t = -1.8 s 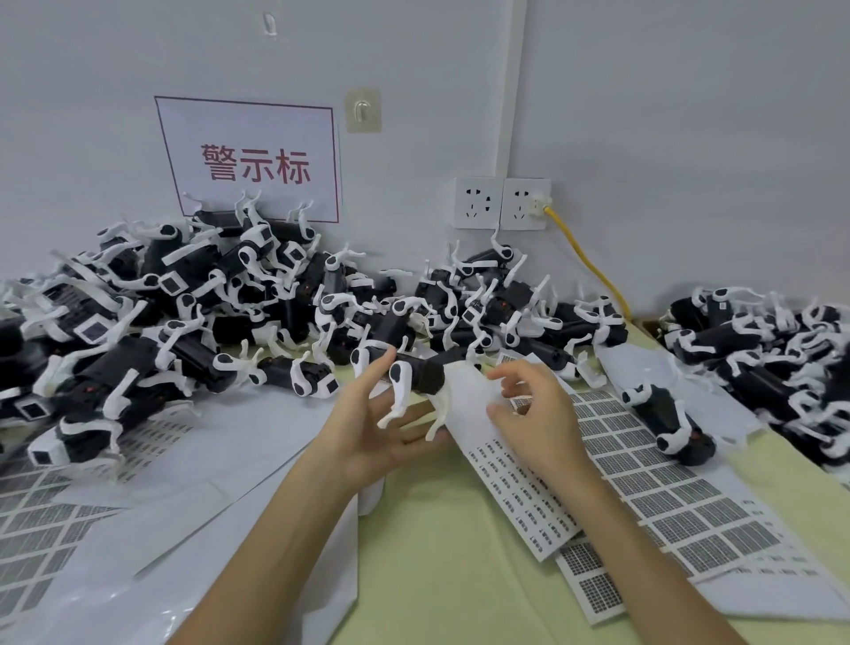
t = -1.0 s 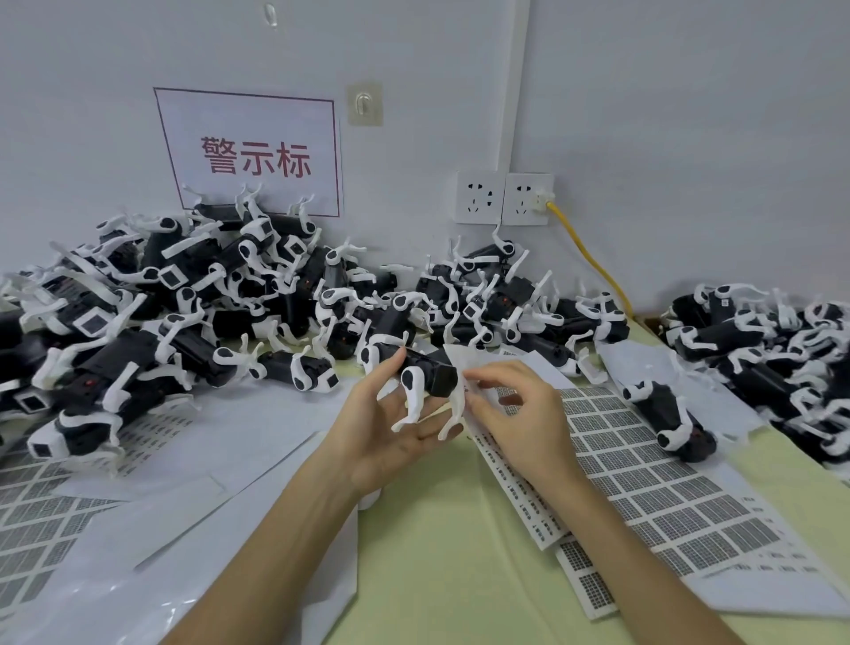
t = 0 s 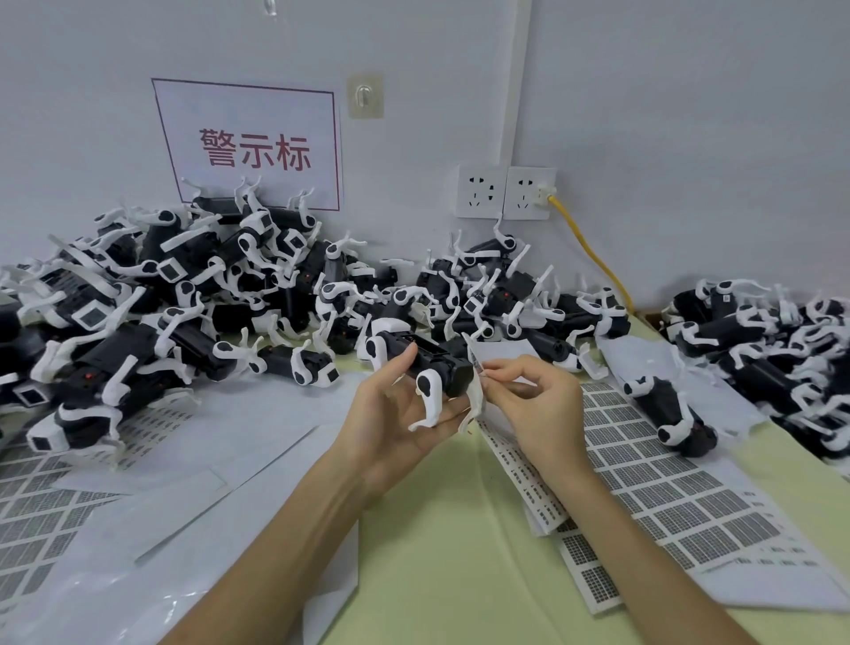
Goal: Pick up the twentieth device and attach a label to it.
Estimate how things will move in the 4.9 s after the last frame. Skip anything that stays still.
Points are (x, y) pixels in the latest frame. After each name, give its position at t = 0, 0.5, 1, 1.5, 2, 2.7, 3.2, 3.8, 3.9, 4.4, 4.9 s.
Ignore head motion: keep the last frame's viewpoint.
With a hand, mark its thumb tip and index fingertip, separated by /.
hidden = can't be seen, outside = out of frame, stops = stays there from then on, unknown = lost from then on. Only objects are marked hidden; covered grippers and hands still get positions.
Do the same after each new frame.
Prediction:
black and white robot dog toy: (428, 364) (403, 354) (421, 358) (432, 362) (433, 361) (422, 355) (491, 324) (458, 377) (440, 368) (451, 374) (450, 375)
narrow sheet of small labels: (518, 468) (502, 448) (494, 463) stops
left hand: (423, 350)/(461, 361) (402, 336)/(436, 358) (432, 349)/(456, 356) (444, 356)/(464, 359) (443, 358)/(461, 363) (435, 349)/(444, 359) (392, 335)/(417, 390) (477, 391)/(476, 388) (467, 371)/(460, 373) (462, 384)/(463, 359) (472, 391)/(460, 360)
right hand: (481, 383)/(488, 385) (475, 380)/(479, 379) (484, 382)/(483, 382) (485, 379)/(481, 355) (483, 375)/(485, 377) (453, 387)/(475, 337) (522, 339)/(539, 325) (504, 341)/(504, 332) (518, 342)/(506, 338) (476, 370)/(471, 372) (478, 368)/(470, 370)

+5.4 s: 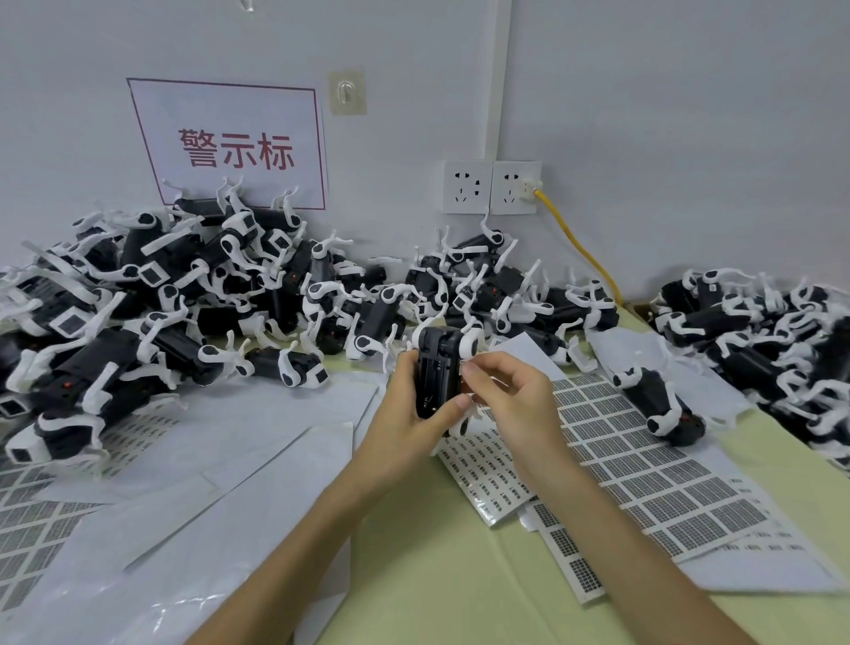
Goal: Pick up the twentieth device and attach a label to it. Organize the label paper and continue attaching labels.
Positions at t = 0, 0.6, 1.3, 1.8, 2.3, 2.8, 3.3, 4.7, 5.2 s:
black and white robot dog toy: (440, 372) (440, 373) (450, 377) (441, 394) (570, 278) hidden hidden hidden hidden
large glossy sheet with a few small labels: (199, 552) (199, 552) (199, 552) (199, 552) (199, 552) (199, 552) (199, 552) (238, 490) (100, 571)
full sheet of barcode-style labels: (32, 525) (32, 525) (32, 525) (32, 525) (32, 525) (32, 525) (32, 525) (12, 564) outside
left hand: (465, 393)/(446, 362) (460, 384)/(457, 357) (454, 374)/(477, 368) (427, 351)/(474, 388) (367, 346)/(413, 364) (352, 318)/(386, 334) (289, 420)/(284, 405) outside/(26, 625) outside/(20, 621)
right hand: (464, 366)/(461, 367) (462, 363)/(461, 390) (468, 362)/(467, 391) (486, 372)/(467, 346) (606, 311)/(585, 305) (505, 362)/(490, 344) (434, 454)/(432, 393) (283, 547)/(271, 479) (14, 643)/outside

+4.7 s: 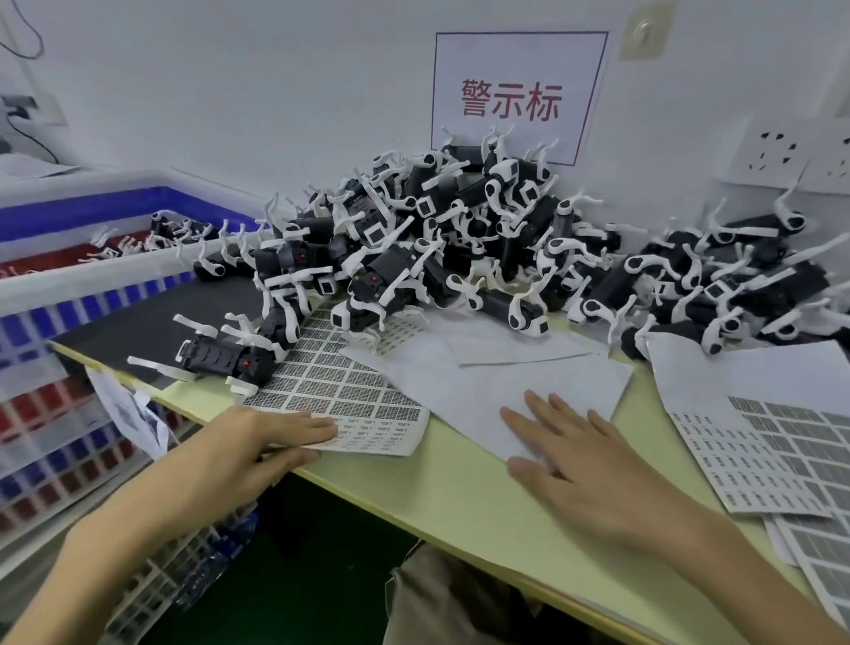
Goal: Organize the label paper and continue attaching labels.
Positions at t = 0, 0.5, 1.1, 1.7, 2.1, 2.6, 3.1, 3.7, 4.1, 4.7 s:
large glossy sheet with a few small labels: (511, 392) (528, 397) (528, 397) (528, 397) (528, 397) (528, 397) (496, 360) (433, 244) (628, 296) (762, 404)
blank white backing sheet: (518, 346) (518, 346) (518, 346) (518, 346) (518, 346) (504, 340) (550, 302) (551, 320) (579, 407) (579, 407)
full sheet of barcode-style labels: (348, 386) (340, 382) (330, 380) (327, 352) (312, 399) (347, 395) stops
full sheet of barcode-style labels: hidden hidden (310, 468) (347, 445) hidden hidden hidden hidden hidden hidden
left hand: (319, 456)/(351, 427) (327, 454)/(346, 424) (287, 358)/(317, 378) (300, 440)/(315, 406) unknown
right hand: (511, 456)/(500, 399) (361, 433)/(379, 458) (367, 448)/(362, 449) (392, 395)/(386, 396) (369, 459)/(367, 451) (555, 337)/(556, 359) (599, 301)/(590, 323) (587, 310)/(582, 327) (642, 345)/(599, 343) outside

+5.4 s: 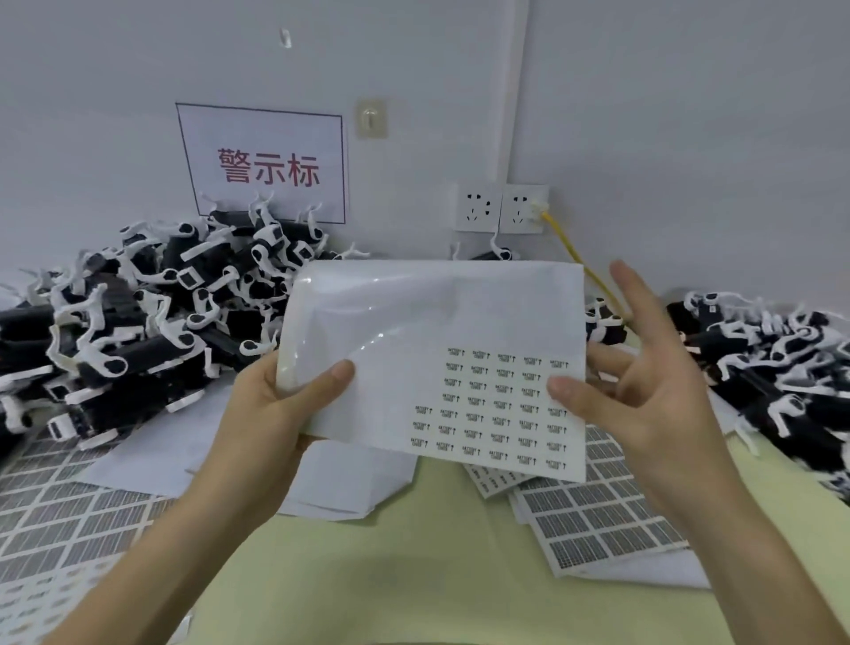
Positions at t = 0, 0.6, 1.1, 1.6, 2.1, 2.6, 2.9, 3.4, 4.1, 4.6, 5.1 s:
black and white robot dog toy: (443, 357) (443, 357) (443, 357) (443, 357) (443, 357) (443, 357) (443, 357) (445, 355) (461, 300) (432, 341) (385, 376)
large glossy sheet with a few small labels: (438, 362) (421, 359) (423, 381) (464, 420) (474, 385) (435, 508) (395, 528) (428, 520) (420, 502) stops
left hand: (343, 373)/(352, 351) (330, 372)/(286, 297) (351, 371)/(312, 290) (441, 376)/(459, 375) (406, 260)/(398, 298) (378, 433)/(370, 426) (393, 442)/(408, 402) (427, 496)/(423, 436) (412, 428)/(403, 406) (435, 340)/(435, 331) (362, 357)/(398, 367)
right hand: (554, 379)/(610, 264) (556, 384)/(560, 319) (551, 381)/(545, 374) (515, 389)/(510, 381) (562, 222)/(562, 232) (482, 411)/(487, 376) (448, 454)/(432, 422) (468, 356)/(476, 339) (470, 288)/(467, 278) (460, 332)/(450, 295) (434, 445)/(434, 423)

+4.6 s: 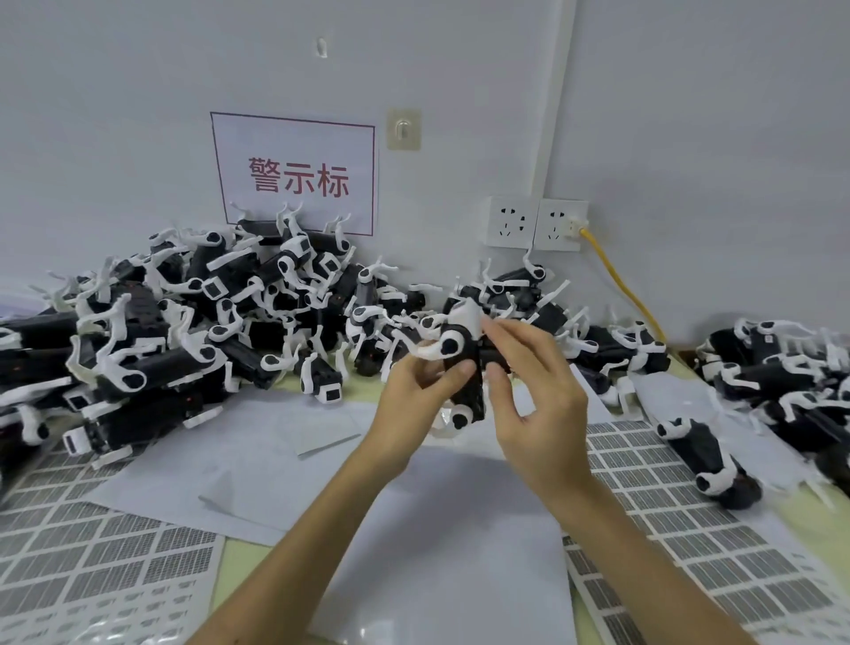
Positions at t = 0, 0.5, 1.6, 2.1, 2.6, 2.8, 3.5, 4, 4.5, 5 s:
black and white robot dog toy: (465, 366) (410, 398) (417, 413) (418, 414) (424, 415) (424, 413) (433, 410) (445, 416) (423, 393) (485, 366)
left hand: (469, 366)/(469, 356) (388, 378)/(425, 390) (433, 398)/(441, 407) (436, 398)/(444, 407) (445, 402)/(447, 403) (445, 400)/(449, 402) (457, 395)/(476, 397) (467, 407)/(473, 396) (392, 363)/(443, 376) (450, 379)/(486, 414)
right hand: (498, 361)/(490, 319) (463, 480)/(462, 453) (465, 467)/(462, 461) (489, 434)/(474, 427) (486, 415)/(479, 402) (486, 424)/(482, 370) (482, 396)/(478, 392) (490, 403)/(489, 410) (436, 430)/(474, 368) (500, 379)/(551, 338)

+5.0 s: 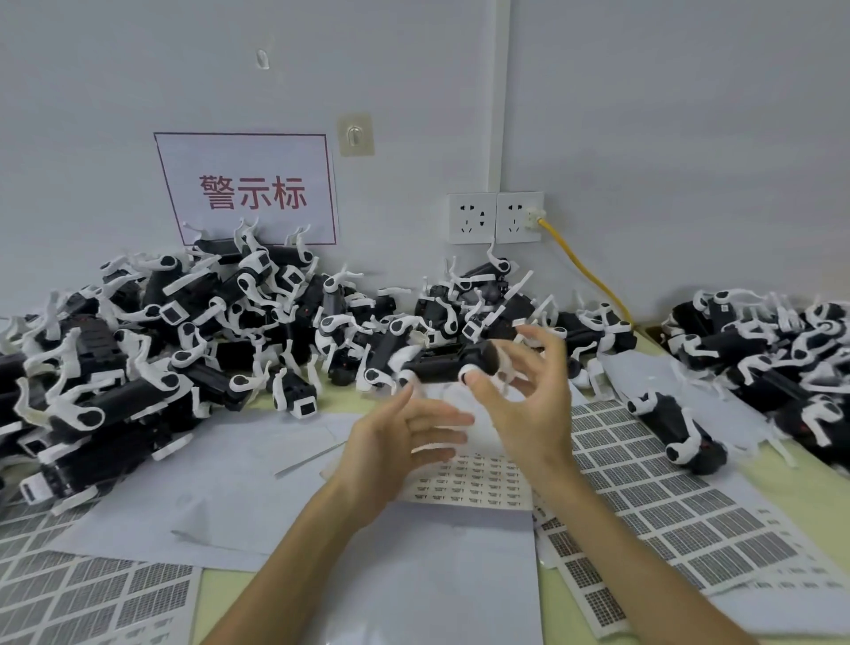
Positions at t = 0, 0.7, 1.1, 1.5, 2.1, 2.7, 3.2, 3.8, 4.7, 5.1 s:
black and white robot dog toy: (449, 363) (437, 393) (427, 410) (437, 413) (441, 413) (439, 415) (447, 413) (427, 397) (720, 247) hidden
left hand: (418, 380)/(458, 410) (450, 414)/(444, 406) (432, 409)/(439, 416) (448, 414)/(441, 399) (456, 418)/(443, 398) (455, 420)/(439, 399) (456, 423)/(457, 401) (427, 394)/(445, 409) (394, 380)/(443, 417) (400, 390)/(435, 424)
right hand: (467, 374)/(513, 328) (487, 358)/(500, 332) (459, 390)/(459, 396) (453, 397)/(452, 407) (454, 395)/(455, 407) (451, 395)/(463, 417) (452, 396)/(457, 418) (468, 391)/(480, 417) (609, 319)/(581, 315) (492, 387)/(481, 380)

